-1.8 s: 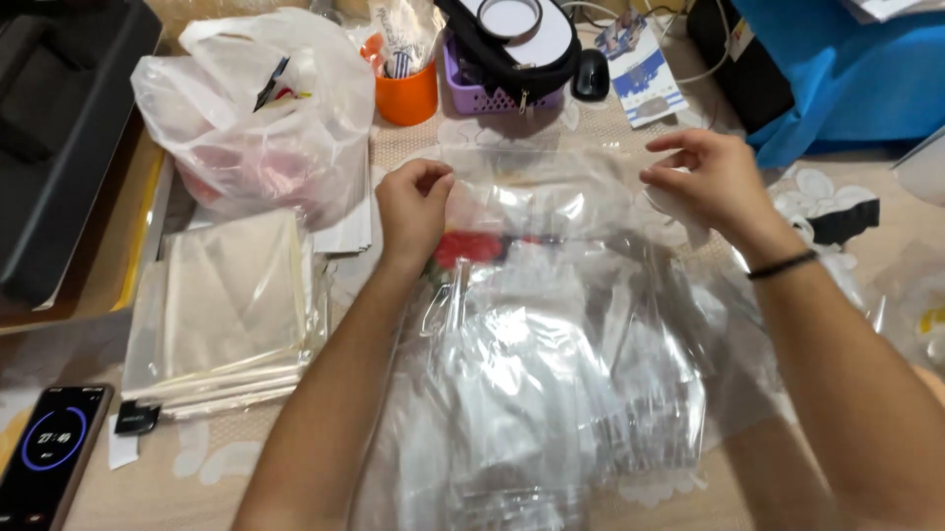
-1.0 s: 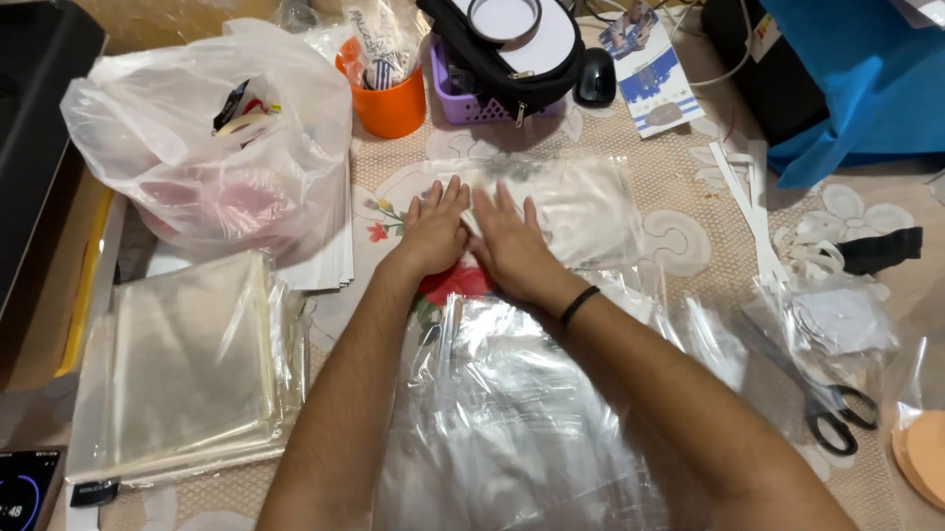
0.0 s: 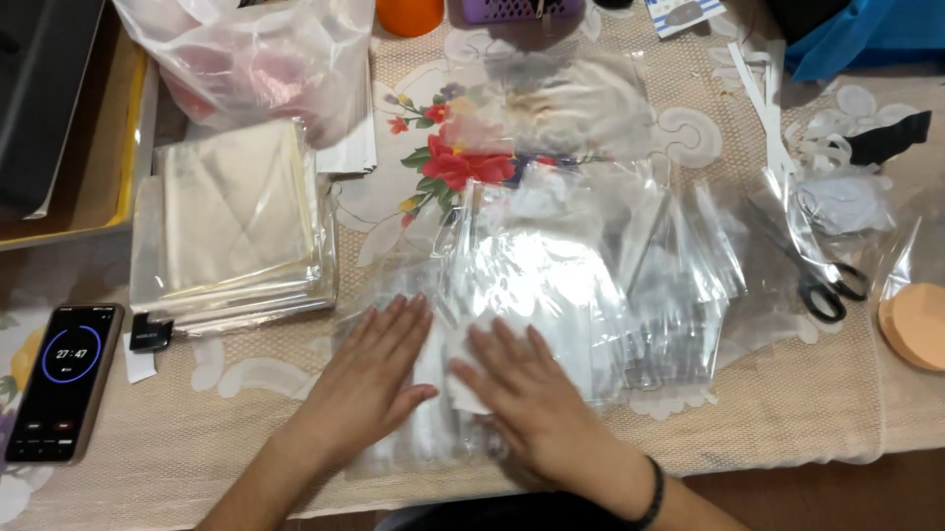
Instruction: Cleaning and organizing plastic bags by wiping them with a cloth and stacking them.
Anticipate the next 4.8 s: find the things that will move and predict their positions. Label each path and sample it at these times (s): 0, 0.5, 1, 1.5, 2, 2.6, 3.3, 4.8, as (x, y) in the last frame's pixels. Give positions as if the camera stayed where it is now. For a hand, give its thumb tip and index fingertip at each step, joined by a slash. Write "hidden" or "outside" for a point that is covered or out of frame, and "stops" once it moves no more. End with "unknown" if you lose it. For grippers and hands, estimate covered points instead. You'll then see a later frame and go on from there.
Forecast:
white wiping cloth: (480, 376) (619, 334) (656, 375) (479, 428) (456, 383) (756, 345) (767, 313) hidden
clear plastic bag: (495, 383) (495, 383) (495, 383) (495, 383) (495, 383) (495, 383) (506, 378) (495, 355)
left hand: (441, 390)/(433, 310) (429, 387)/(429, 320) (427, 387)/(427, 320) (396, 385)/(405, 342) (417, 447)/(427, 392) (465, 443)/(463, 358) (425, 406)/(439, 385) (476, 286)/(468, 299)
right hand: (479, 419)/(456, 362) (577, 359)/(617, 313) (627, 410)/(622, 395) (487, 474)/(458, 430) (458, 456)/(429, 408) (771, 323)/(774, 320) (580, 459)/(572, 387) unknown

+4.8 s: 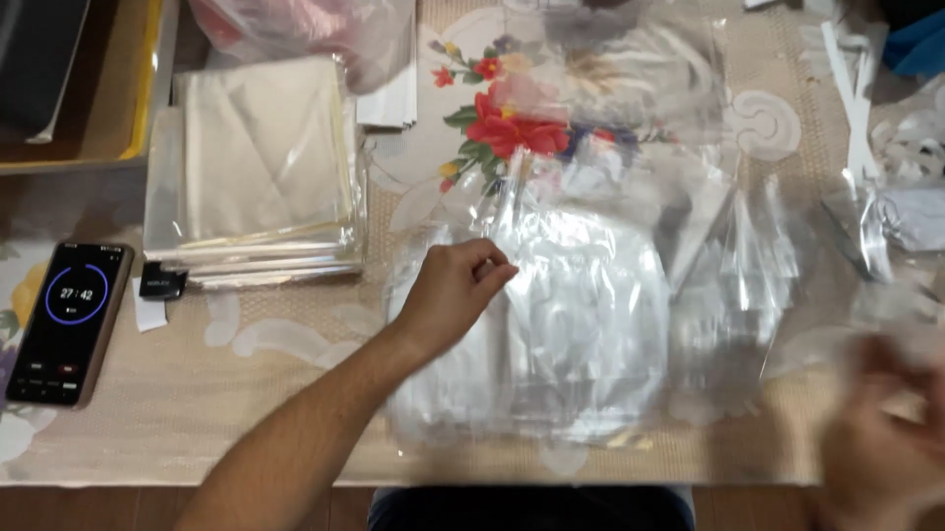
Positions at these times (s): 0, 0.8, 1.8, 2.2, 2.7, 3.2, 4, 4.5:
white wiping cloth: hidden (495, 451) (562, 199) (597, 156) (602, 269) (563, 376) (880, 278) (868, 242)
clear plastic bag: (532, 347) (524, 359) (526, 279) (550, 271) (545, 311) (567, 367) (555, 315) (479, 29)
left hand: (511, 268)/(502, 282) (508, 274)/(498, 279) (533, 113)/(593, 111) (434, 248)/(625, 171) (471, 259)/(560, 175) (554, 305)/(577, 187) (575, 299)/(599, 232) (482, 112)/(487, 63)

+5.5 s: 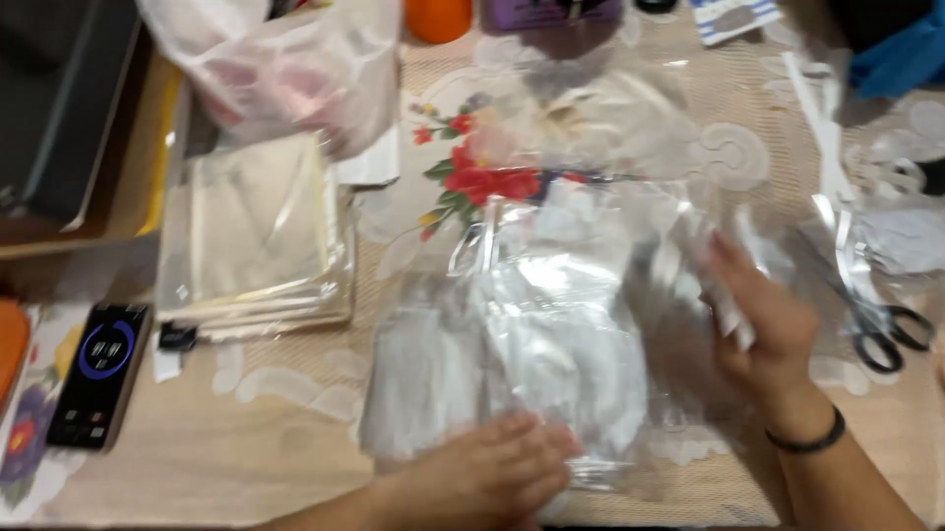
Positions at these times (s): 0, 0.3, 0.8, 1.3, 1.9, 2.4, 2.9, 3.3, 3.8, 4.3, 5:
white wiping cloth: (716, 288) (475, 412) (434, 430) (500, 411) (538, 391) (376, 524) (517, 496) (642, 472) (818, 437) (773, 351) (748, 366)
clear plastic bag: (532, 406) (532, 406) (532, 406) (532, 406) (532, 406) (532, 406) (522, 407) (531, 405) (590, 380) (612, 339) (568, 357)
left hand: (547, 518)/(563, 460) outside/(570, 480) outside/(559, 493) outside/(560, 482) (498, 367)/(552, 349) (502, 355)/(547, 340) (462, 452)/(479, 417) (465, 466)/(475, 421) (429, 394)/(438, 366) (478, 333)/(495, 331) (486, 351)/(514, 295)
right hand: (707, 311)/(702, 267) (505, 461)/(459, 426) (458, 474)/(418, 437) (528, 456)/(490, 405) (561, 447)/(553, 367) outside (608, 462)/(621, 433) (634, 455)/(627, 431) (744, 343)/(726, 349) (770, 297)/(754, 280) (663, 358)/(644, 299)

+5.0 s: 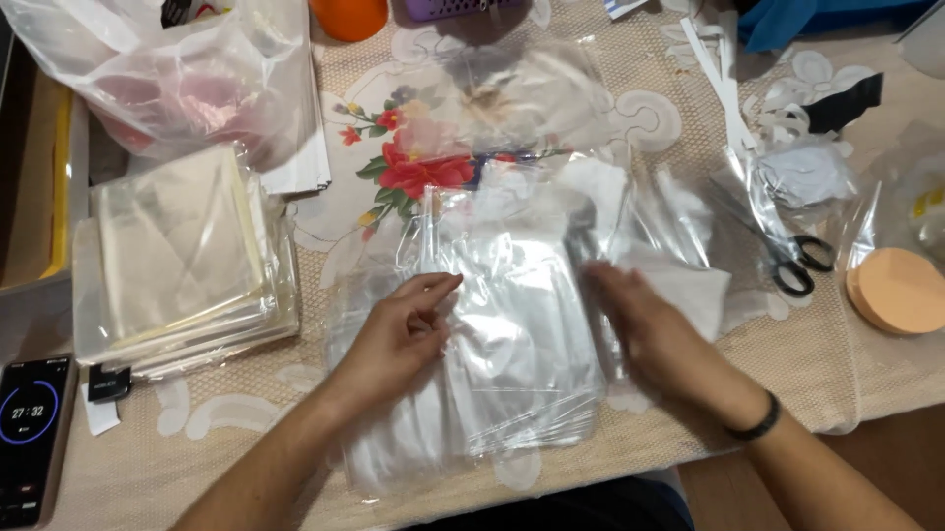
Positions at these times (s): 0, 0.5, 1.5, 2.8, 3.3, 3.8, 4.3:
white wiping cloth: (687, 302) (755, 242) (494, 399) (616, 323) (492, 406) (357, 497) (616, 370)
clear plastic bag: (524, 324) (540, 47) (499, 102) stops
clear plastic bag: hidden hidden (481, 368) (481, 368) (511, 357) (503, 364) (488, 366)
left hand: (444, 331)/(463, 273) (482, 66)/outside (542, 529)/(569, 462) (422, 329)/(438, 287) (565, 308)/(567, 297) (582, 309)/(561, 299) (412, 422)/(416, 378)
right hand: (612, 309)/(587, 258) (769, 249)/(773, 213) (512, 473)/(475, 456) (615, 362)/(606, 333) (456, 392)/(458, 329) (362, 463)/(372, 470) (591, 381)/(564, 335)

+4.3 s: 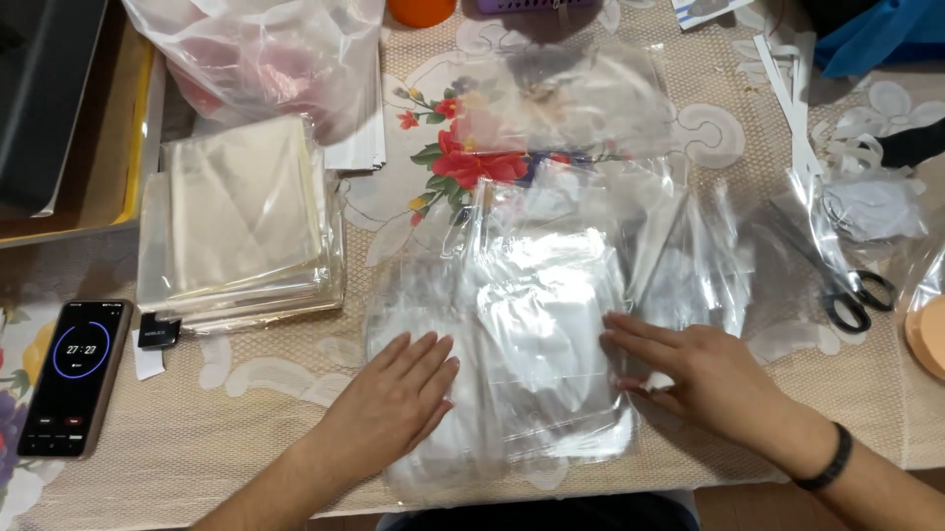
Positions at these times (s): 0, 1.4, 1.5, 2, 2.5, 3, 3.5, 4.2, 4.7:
white wiping cloth: (657, 381) (863, 314) (805, 351) (634, 442) (584, 380) (576, 388) (567, 382) (593, 321) (679, 255)
clear plastic bag: (524, 361) (603, 265) (558, 293) (554, 321) (551, 342) (525, 341) (515, 341) (536, 317) (543, 329)
left hand: (446, 407)/(454, 364) (468, 195)/(473, 202) (444, 230)/(443, 227) (491, 295)/(457, 203) (515, 363)/(462, 269) (521, 383)/(456, 306) (524, 378)/(444, 291) (549, 377)/(488, 287) (495, 403)/(409, 304)
right hand: (629, 388)/(607, 339) outside/(866, 224) (909, 276)/(775, 273) (633, 376)/(584, 372) (676, 330)/(576, 313) (646, 349)/(568, 321) (580, 373)/(535, 335) (581, 299)/(561, 300) (670, 233)/(660, 236)

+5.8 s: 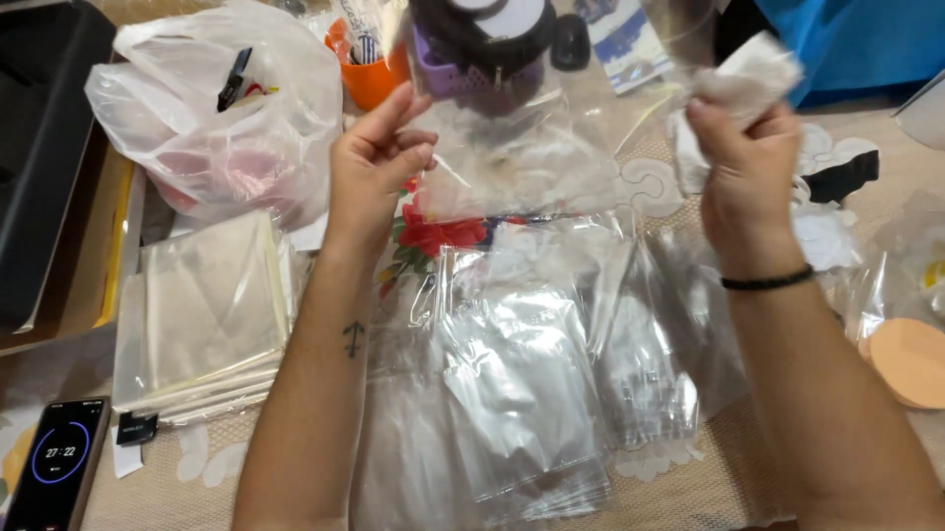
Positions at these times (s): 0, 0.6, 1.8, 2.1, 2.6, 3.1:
white wiping cloth: (738, 96) (632, 161) (419, 480) (377, 416) (463, 272) (593, 351)
clear plastic bag: (546, 89) (516, 166) (508, 169) stops
left hand: (433, 153)/(409, 87) (431, 193)/(427, 158) outside/(601, 462) outside/(606, 456) outside/(594, 465) (440, 392)/(439, 343)
right hand: (692, 105)/(718, 83) (610, 163)/(624, 151) (422, 461)/(406, 464) (376, 410)/(409, 406) (480, 277)/(448, 257) (607, 375)/(587, 348)

